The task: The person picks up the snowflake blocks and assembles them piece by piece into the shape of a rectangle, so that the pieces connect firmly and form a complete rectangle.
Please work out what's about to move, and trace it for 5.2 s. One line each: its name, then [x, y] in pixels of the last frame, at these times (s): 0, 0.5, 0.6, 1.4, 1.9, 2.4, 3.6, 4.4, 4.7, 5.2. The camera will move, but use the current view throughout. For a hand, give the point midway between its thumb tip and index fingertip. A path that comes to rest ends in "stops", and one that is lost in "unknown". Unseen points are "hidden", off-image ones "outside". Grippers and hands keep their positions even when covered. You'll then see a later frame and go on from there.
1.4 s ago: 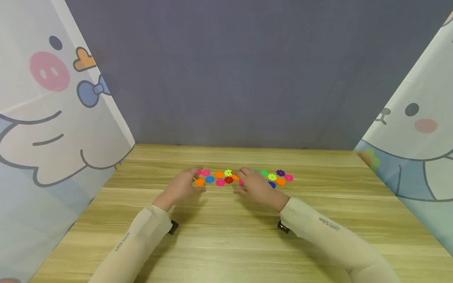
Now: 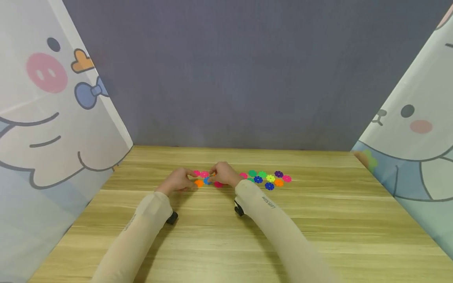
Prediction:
orange snowflake block: [200, 183] [200, 183] [200, 184] [198, 185] [198, 185] [202, 181] [213, 178] [216, 177] stops
light blue snowflake block: [207, 181] [207, 181] [207, 181] [209, 181] [212, 182] [216, 179] [221, 179] [223, 177] stops
left hand: [194, 185] [195, 189] [196, 189] [194, 189] [195, 188] [198, 181] [210, 179] [212, 178] stops
right hand: [205, 181] [204, 186] [205, 186] [208, 184] [211, 182] [217, 180] [222, 182] [225, 180] stops

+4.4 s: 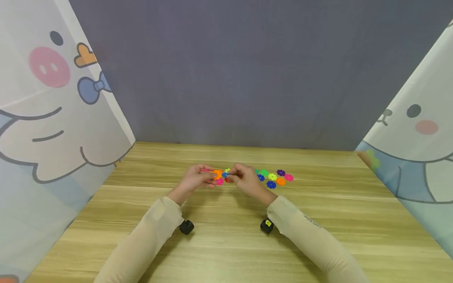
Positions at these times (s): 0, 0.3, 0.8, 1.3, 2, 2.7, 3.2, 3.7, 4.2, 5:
orange snowflake block: [218, 175] [219, 175] [219, 174] [219, 173] [219, 177] [214, 179] [204, 177] [193, 172] [184, 172] [178, 177]
light blue snowflake block: [225, 175] [226, 175] [227, 175] [226, 173] [224, 175] [219, 174] [210, 170] [199, 166] [189, 166] [185, 171]
left hand: [214, 175] [215, 176] [215, 175] [215, 173] [215, 175] [210, 176] [201, 173] [190, 169] [178, 169] [174, 176]
right hand: [227, 178] [227, 179] [228, 178] [227, 177] [225, 177] [219, 177] [217, 170] [210, 170] [201, 172] [190, 171]

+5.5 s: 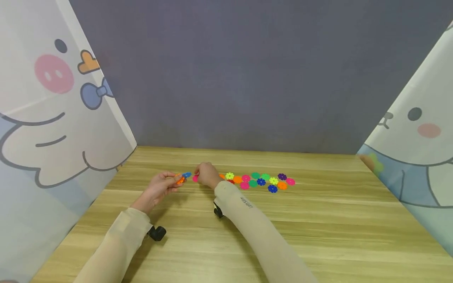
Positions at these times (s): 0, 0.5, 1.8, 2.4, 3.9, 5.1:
orange snowflake block: [180, 180] [182, 179] [198, 180] [208, 182] [216, 187] [215, 188]
light blue snowflake block: [187, 175] [189, 174] [204, 175] [215, 179] [223, 184] [221, 183]
pink snowflake block: [196, 178] [196, 181] [222, 175] [232, 178] [230, 184] [228, 182]
left hand: [176, 179] [177, 177] [195, 176] [207, 179] [218, 185] [216, 182]
right hand: [193, 179] [195, 182] [221, 175] [232, 177] [231, 185] [228, 181]

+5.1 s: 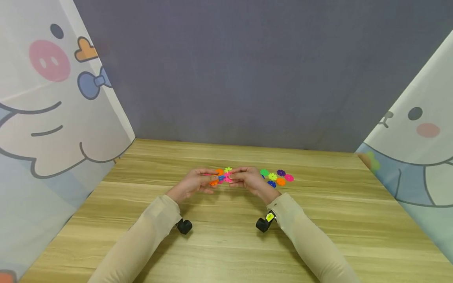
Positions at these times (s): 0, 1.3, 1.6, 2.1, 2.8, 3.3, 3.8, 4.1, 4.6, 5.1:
orange snowflake block: [214, 183] [191, 178] [188, 177] [182, 178] [181, 180] [185, 180] [187, 181] [190, 182] [194, 183] [199, 183]
light blue snowflake block: [221, 178] [199, 173] [195, 171] [190, 172] [190, 175] [193, 175] [196, 176] [198, 177] [202, 177] [208, 180]
pink snowflake block: [228, 178] [205, 169] [202, 169] [196, 170] [195, 172] [198, 173] [201, 174] [203, 174] [207, 175] [213, 177]
pink snowflake block: [208, 173] [208, 173] [208, 173] [208, 173] [208, 173] [209, 173] [212, 173] [215, 173] [220, 173] [226, 176]
left hand: [216, 178] [193, 170] [189, 169] [182, 170] [182, 172] [186, 172] [189, 174] [191, 174] [196, 175] [202, 176]
right hand: [228, 177] [214, 173] [210, 172] [206, 171] [205, 176] [205, 176] [208, 174] [214, 173] [219, 175] [226, 177]

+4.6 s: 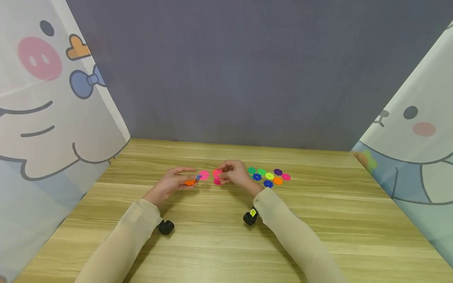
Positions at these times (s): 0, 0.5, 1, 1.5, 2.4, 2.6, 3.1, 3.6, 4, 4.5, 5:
orange snowflake block: [190, 183] [196, 184] [201, 186] [202, 185] [202, 187] [202, 187] [203, 186] [201, 192] [197, 191] [194, 189] [194, 189]
light blue snowflake block: [199, 178] [205, 180] [210, 181] [211, 181] [210, 182] [210, 182] [210, 182] [209, 185] [205, 184] [200, 180] [200, 180]
pink snowflake block: [204, 175] [210, 177] [216, 180] [217, 180] [217, 181] [217, 181] [217, 180] [214, 181] [209, 179] [204, 176] [204, 175]
pink snowflake block: [217, 173] [223, 176] [225, 178] [225, 178] [224, 179] [224, 179] [223, 178] [220, 175] [214, 173] [209, 169] [209, 169]
left hand: [193, 175] [199, 177] [205, 178] [207, 178] [207, 183] [207, 183] [208, 181] [207, 181] [203, 181] [198, 178] [198, 177]
right hand: [216, 175] [223, 177] [226, 180] [225, 181] [224, 182] [224, 182] [223, 179] [220, 177] [219, 172] [218, 178] [216, 184]

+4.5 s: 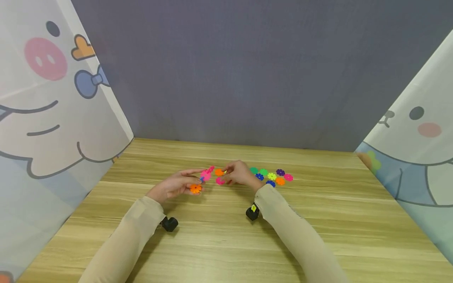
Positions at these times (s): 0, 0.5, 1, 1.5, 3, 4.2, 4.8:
orange snowflake block: [196, 189] [196, 188] [197, 189] [198, 188] [203, 190] [205, 192] [206, 193]
light blue snowflake block: [202, 180] [202, 180] [203, 180] [204, 181] [211, 184] [214, 186] [216, 187]
pink snowflake block: [206, 175] [206, 175] [206, 175] [208, 176] [216, 180] [218, 182] [219, 183]
pink snowflake block: [211, 169] [211, 169] [211, 169] [213, 170] [221, 177] [223, 179] [225, 180]
pink snowflake block: [220, 182] [220, 182] [220, 181] [224, 181] [233, 172] [229, 174] [230, 175]
left hand: [200, 178] [201, 177] [202, 177] [203, 178] [210, 182] [213, 183] [214, 184]
right hand: [220, 178] [219, 184] [219, 185] [222, 183] [233, 171] stops

